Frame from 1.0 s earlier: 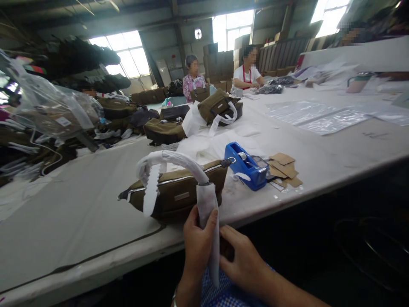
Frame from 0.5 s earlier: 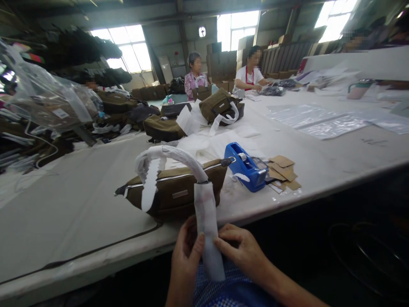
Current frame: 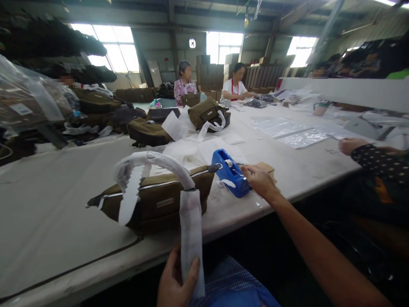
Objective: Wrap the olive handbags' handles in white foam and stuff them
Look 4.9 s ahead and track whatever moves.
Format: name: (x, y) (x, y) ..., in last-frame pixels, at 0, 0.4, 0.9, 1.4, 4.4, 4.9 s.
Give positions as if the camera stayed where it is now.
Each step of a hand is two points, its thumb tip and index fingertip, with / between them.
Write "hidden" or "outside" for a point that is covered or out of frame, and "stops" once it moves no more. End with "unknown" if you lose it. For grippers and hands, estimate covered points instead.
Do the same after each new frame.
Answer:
white foam sleeve: (191, 239) (190, 237) (189, 236) (189, 238) (198, 220) (198, 220)
right hand: (242, 167)/(240, 171) (246, 166)/(244, 170) (248, 183)/(248, 185) (197, 258)/(199, 267) (267, 164)/(263, 165) (278, 160)/(272, 161)

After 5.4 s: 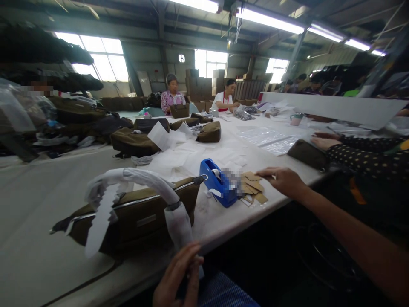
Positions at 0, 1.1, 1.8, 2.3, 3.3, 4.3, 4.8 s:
olive handbag with foam-wrapped handles: (135, 220) (135, 220) (142, 229) (141, 218) stops
brown hang tag with white label: (254, 177) hidden (163, 243) (163, 247) (153, 245) (148, 237) (144, 241)
right hand: (263, 177)/(256, 175) (146, 268)/(149, 269) (112, 221)/(101, 225) (142, 244)/(131, 240) (132, 230)/(130, 229) (122, 227)/(129, 216) (123, 231)/(128, 219)

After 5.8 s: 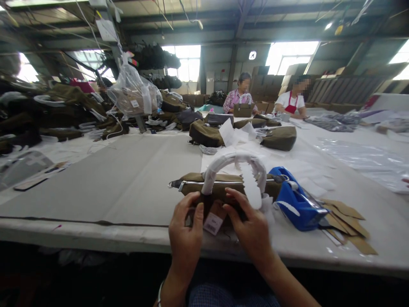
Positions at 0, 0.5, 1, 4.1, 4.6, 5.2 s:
olive handbag with foam-wrapped handles: (222, 196) (222, 196) (232, 219) (310, 130) stops
olive handbag with foam-wrapped handles: (206, 134) (206, 134) (206, 134) (200, 129) (218, 91) (258, 131)
white foam sleeve: (288, 229) (288, 229) (297, 192) hidden hidden hidden
brown hang tag with white label: (215, 219) (215, 219) (217, 204) hidden hidden hidden
left hand: (202, 205)/(201, 195) (191, 208)/(172, 192) (194, 194)/(186, 184) unknown
right hand: (226, 204)/(226, 190) (287, 207)/(289, 195) (272, 193)/(267, 188) (198, 139)/(203, 131) (222, 89)/(226, 91) (254, 162)/(254, 153)

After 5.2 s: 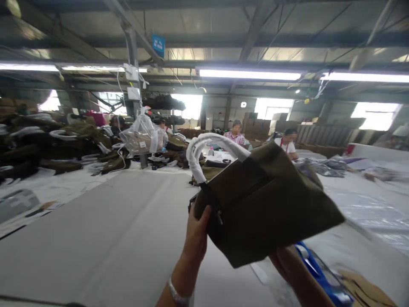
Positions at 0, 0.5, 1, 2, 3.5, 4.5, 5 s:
olive handbag with foam-wrapped handles: (265, 205) (238, 280) (247, 285) outside (244, 306) (255, 306) (270, 299)
left hand: (210, 204)/(204, 193) (211, 261)/(201, 240) (201, 275)/(192, 247) (243, 279)/(247, 280) (228, 264)/(231, 260) (214, 234)/(215, 229) (260, 292)/(256, 306)
right hand: (264, 232)/(261, 217) (299, 278)/(301, 249) (291, 267)/(278, 251) (278, 300)/(276, 304) outside outside outside

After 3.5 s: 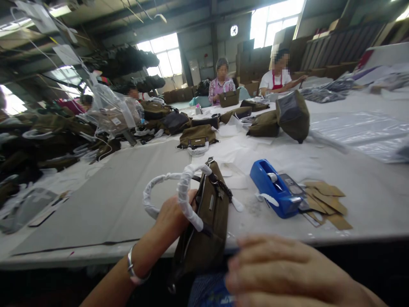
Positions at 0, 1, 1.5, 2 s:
olive handbag with foam-wrapped handles: (206, 223) (210, 223) (221, 216) (214, 215)
left hand: (192, 203)/(198, 199) (182, 185)/(186, 181) (215, 214)/(213, 222) (215, 207)/(214, 207)
right hand: (247, 282)/(222, 271) (238, 252)/(243, 258) (232, 226)/(236, 234) (232, 224)/(230, 230)

